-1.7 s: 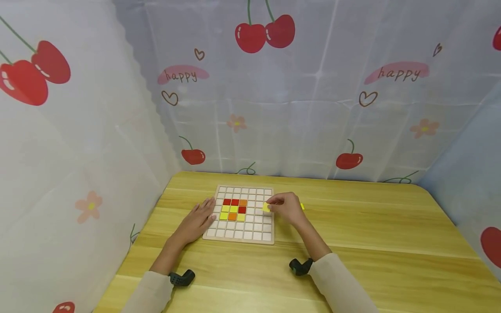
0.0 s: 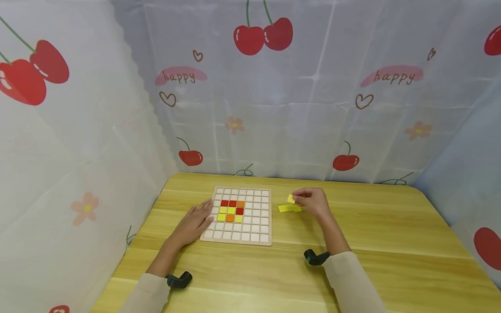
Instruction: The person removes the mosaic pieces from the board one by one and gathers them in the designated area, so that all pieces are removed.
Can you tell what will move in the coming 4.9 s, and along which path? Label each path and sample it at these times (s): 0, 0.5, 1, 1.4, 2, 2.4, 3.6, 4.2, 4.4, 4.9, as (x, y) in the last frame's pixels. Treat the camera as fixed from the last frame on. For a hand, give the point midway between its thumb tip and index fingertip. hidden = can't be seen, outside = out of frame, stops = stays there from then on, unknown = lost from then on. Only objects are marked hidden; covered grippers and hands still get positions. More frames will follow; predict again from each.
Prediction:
pale yellow square tile: (291, 199) (301, 201) (306, 205) stops
right hand: (295, 196) (305, 197) (310, 201) (310, 203) (309, 204) (309, 204) (308, 202) (307, 198) (302, 197) (283, 200)

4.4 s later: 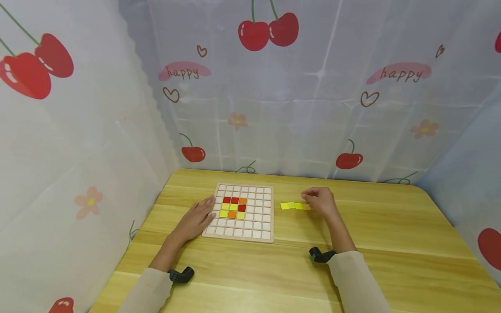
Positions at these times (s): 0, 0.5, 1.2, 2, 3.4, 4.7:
orange square tile: (243, 202) (243, 202) (243, 202) (243, 202) (242, 201) (254, 211)
right hand: (304, 195) (285, 197) (257, 202) (245, 200) (245, 200) (256, 210)

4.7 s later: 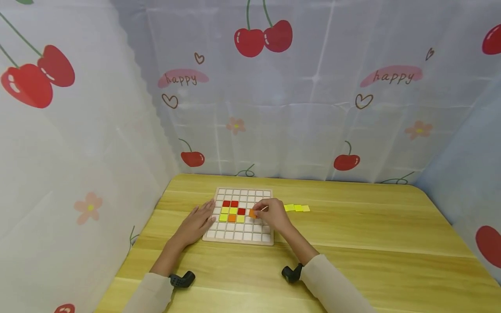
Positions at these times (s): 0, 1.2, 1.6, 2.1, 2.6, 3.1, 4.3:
orange square tile: (253, 213) (269, 206) (275, 204) (286, 199) (296, 197) (306, 197) (313, 207)
right hand: (255, 212) (272, 205) (279, 202) (290, 196) (301, 194) (312, 194) (318, 203)

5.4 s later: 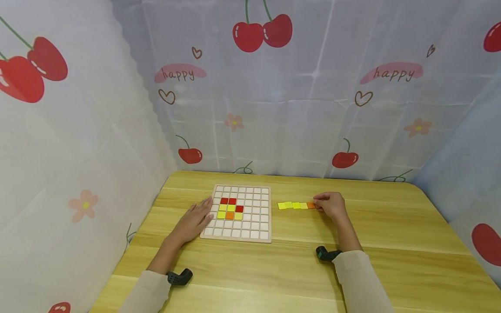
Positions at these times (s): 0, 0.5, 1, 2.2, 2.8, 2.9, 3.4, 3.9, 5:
red square tile: (239, 209) (239, 209) (239, 209) (239, 209) (239, 209) (239, 209) (239, 209) (239, 209) (249, 211)
right hand: (316, 200) (311, 193) (293, 194) (252, 208) (242, 209) (242, 210) (242, 209) (242, 207) (252, 208)

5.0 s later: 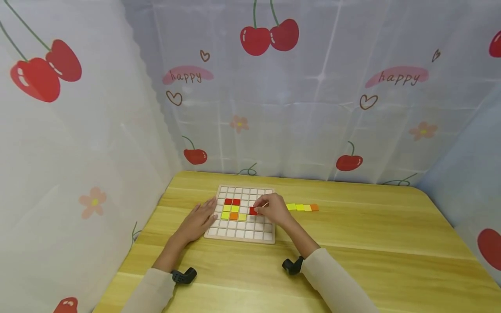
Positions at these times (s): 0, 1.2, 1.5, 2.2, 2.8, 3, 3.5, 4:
red square tile: (253, 211) (277, 211) (283, 209) (289, 212) stops
right hand: (256, 209) (281, 209) (287, 206) (292, 208) (292, 211) (292, 211) (294, 208) (286, 206)

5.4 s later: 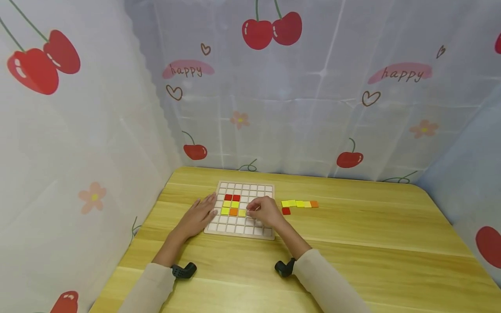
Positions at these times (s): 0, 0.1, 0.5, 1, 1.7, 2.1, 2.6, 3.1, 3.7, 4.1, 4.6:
pale yellow square tile: (242, 212) (242, 212) (242, 212) (242, 212) (243, 213) (242, 212) (245, 212) (249, 213) (257, 213) (262, 210) (272, 206)
right hand: (249, 212) (248, 212) (246, 212) (245, 214) (245, 212) (245, 211) (248, 211) (253, 211) (260, 211) (266, 207) (276, 204)

